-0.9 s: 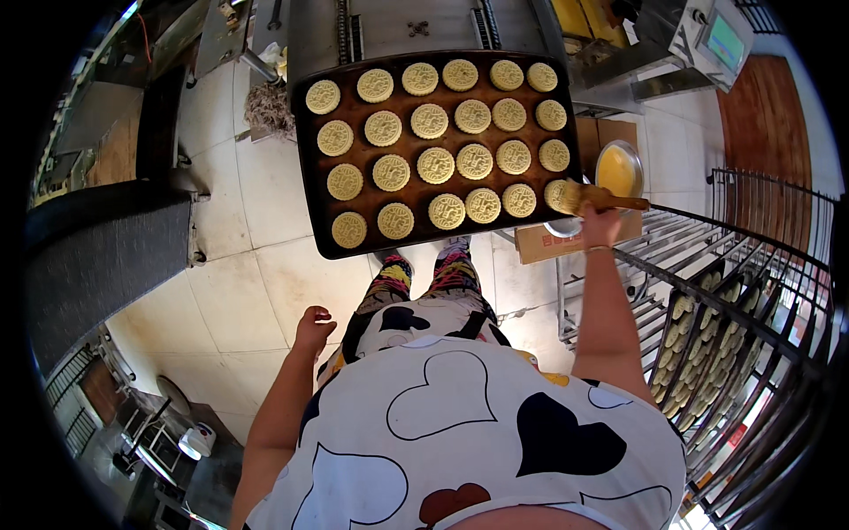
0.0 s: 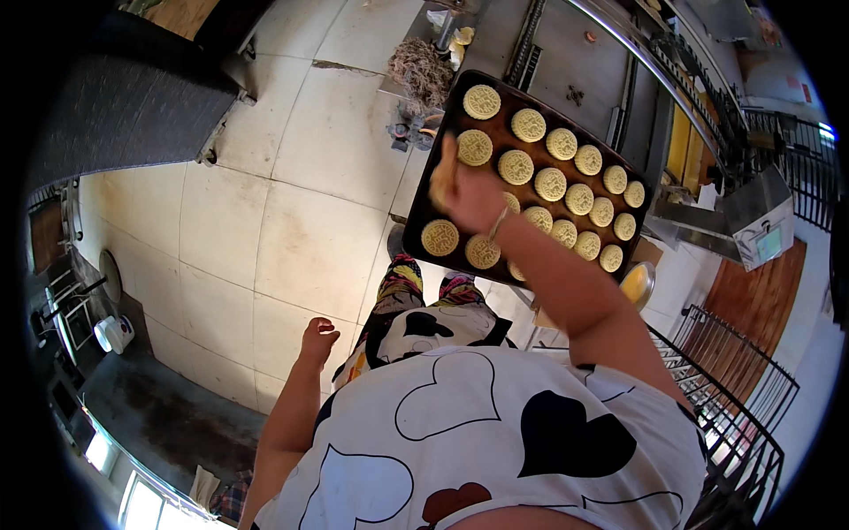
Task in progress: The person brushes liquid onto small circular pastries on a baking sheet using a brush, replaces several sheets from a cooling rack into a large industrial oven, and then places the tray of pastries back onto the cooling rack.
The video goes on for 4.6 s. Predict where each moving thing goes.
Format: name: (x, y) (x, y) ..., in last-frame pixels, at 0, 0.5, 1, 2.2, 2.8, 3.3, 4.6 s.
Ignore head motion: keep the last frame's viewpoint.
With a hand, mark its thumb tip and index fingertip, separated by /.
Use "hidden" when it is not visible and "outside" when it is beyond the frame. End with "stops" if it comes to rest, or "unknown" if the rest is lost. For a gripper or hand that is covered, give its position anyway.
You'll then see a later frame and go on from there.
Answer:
wooden pastry brush: (444, 172) (447, 221) (531, 229) (654, 206) (625, 321) (592, 294) hidden
black baking tray of round pastries: (541, 183) (541, 183) (541, 183) (541, 183) (541, 183) (541, 183) (535, 304)
left hand: (337, 334)/(330, 324) (345, 325)/(337, 315) (365, 315)/(358, 303) (431, 320)/(427, 306) (442, 317)/(440, 301) (418, 306)/(413, 293) (444, 253)/(453, 232)
right hand: (444, 185)/(449, 171) (452, 224)/(459, 218) (523, 234)/(517, 221) (641, 210)/(641, 207) (617, 313)/(624, 306) (594, 292)/(587, 283) (534, 399)/(515, 388)

